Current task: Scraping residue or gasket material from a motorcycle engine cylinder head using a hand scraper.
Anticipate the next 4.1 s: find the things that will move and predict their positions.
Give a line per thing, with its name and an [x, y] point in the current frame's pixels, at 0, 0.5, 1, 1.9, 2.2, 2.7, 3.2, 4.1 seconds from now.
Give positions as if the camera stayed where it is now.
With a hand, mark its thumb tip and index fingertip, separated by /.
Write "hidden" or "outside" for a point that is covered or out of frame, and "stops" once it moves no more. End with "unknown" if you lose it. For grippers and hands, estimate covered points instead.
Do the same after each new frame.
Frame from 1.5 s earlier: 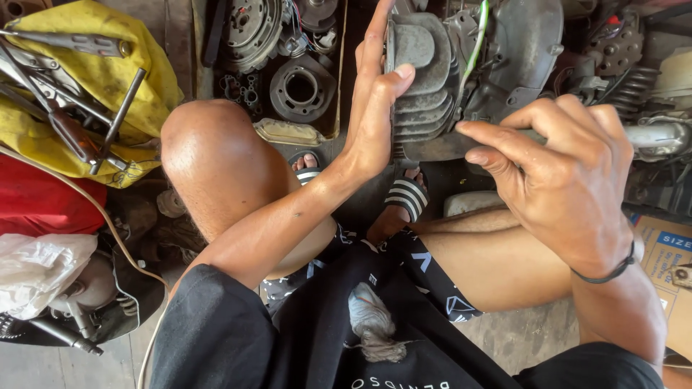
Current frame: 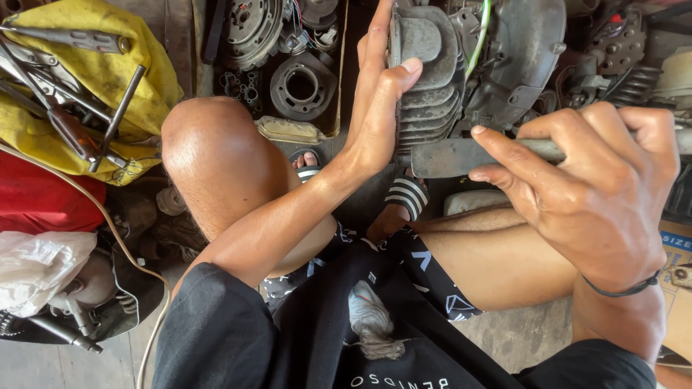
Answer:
flat metal hand scraper: [519, 152] [519, 152] [510, 157] [523, 159] [542, 153] [525, 160] [519, 158] [530, 168]
left hand: [410, 74]/outside [410, 72]/outside [414, 75]/outside [410, 69]/outside [410, 78]/outside [418, 84]/[402, 3] [416, 80]/outside [416, 88]/[404, 0]
right hand: [472, 165]/[479, 132] [469, 162]/[483, 127] [460, 165]/[474, 134] [473, 164]/[487, 134] [499, 164]/[507, 133] [481, 167]/[490, 135] [475, 162]/[486, 128] [489, 171]/[494, 143]

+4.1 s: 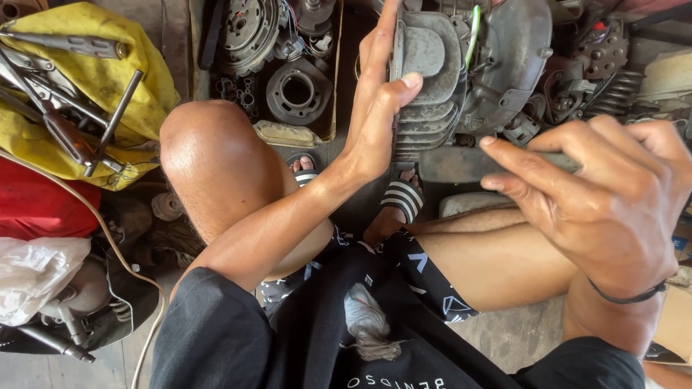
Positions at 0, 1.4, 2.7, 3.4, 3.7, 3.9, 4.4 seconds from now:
flat metal hand scraper: [526, 165] [541, 156] [542, 156] [540, 156] [510, 167] [515, 164] [503, 165]
grey finned cylinder head: [429, 82] [426, 81] [421, 75] [416, 74] [425, 77] stops
left hand: [412, 87]/[399, 1] [407, 85]/[393, 1] [399, 79]/outside [392, 76]/outside [406, 82]/outside stops
right hand: [485, 169]/[490, 142] [501, 157]/[509, 134] [502, 161]/[510, 130] [498, 159]/[508, 131] [463, 168]/[475, 145] [468, 161]/[483, 133] [455, 165]/[469, 140]

